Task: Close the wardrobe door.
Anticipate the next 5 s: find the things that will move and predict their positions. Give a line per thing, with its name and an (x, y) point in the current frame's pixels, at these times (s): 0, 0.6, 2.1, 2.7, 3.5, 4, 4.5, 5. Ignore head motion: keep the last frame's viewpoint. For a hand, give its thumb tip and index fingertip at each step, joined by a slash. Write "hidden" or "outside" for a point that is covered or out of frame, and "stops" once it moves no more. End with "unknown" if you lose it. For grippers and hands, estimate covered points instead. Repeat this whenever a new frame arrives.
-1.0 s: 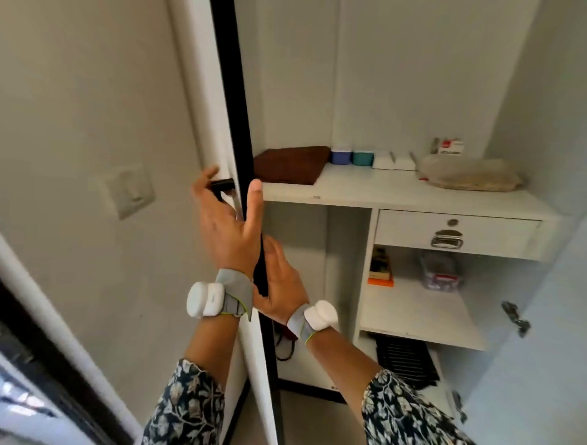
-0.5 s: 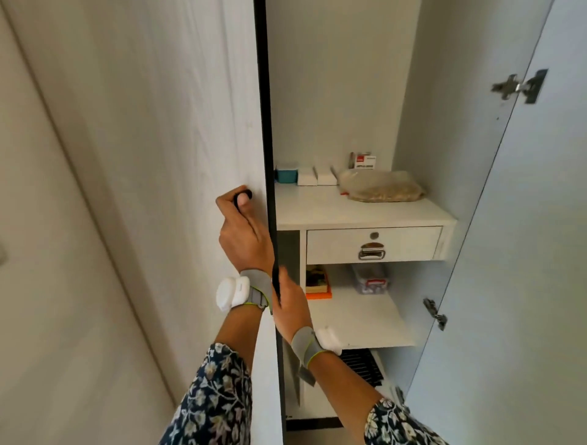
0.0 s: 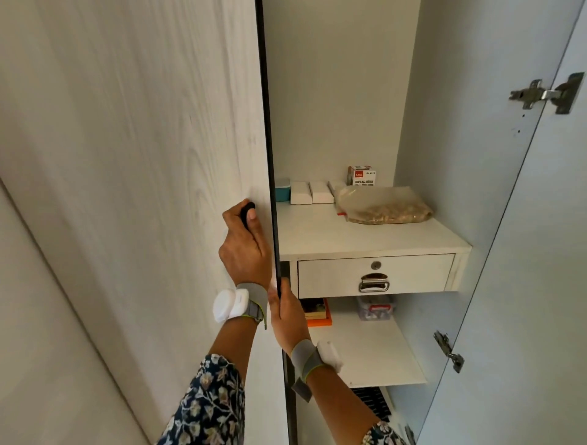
plain light wood wardrobe door with black handle: (165, 225) (170, 220) (162, 238) stops
light wood wardrobe door with paper notice: (537, 303) (537, 303) (537, 303) (537, 303) outside (448, 260) (416, 236) (406, 229)
left hand: (245, 211)/(241, 206) (266, 186)/(261, 182) (425, 364)/(428, 337) outside outside outside/(455, 421) (347, 352)/(332, 350) (302, 293)/(282, 282)
right hand: (268, 286)/(271, 282) (279, 255)/(277, 258) (572, 350)/(560, 335) unknown

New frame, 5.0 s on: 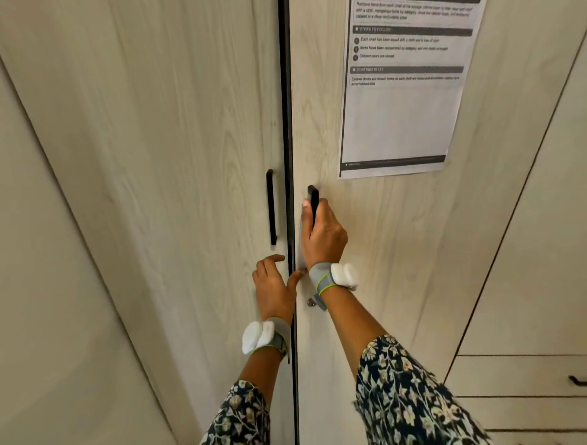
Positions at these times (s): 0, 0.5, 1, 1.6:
light wood wardrobe door with paper notice: (404, 220) (402, 213) (400, 210) (403, 208)
left hand: (299, 269)/(282, 259) (294, 250)/(274, 242) (292, 244)/(272, 244) (292, 260)/(286, 265)
right hand: (308, 201)/(312, 211) (302, 191)/(305, 203) (299, 188)/(303, 197) (298, 190)/(302, 195)

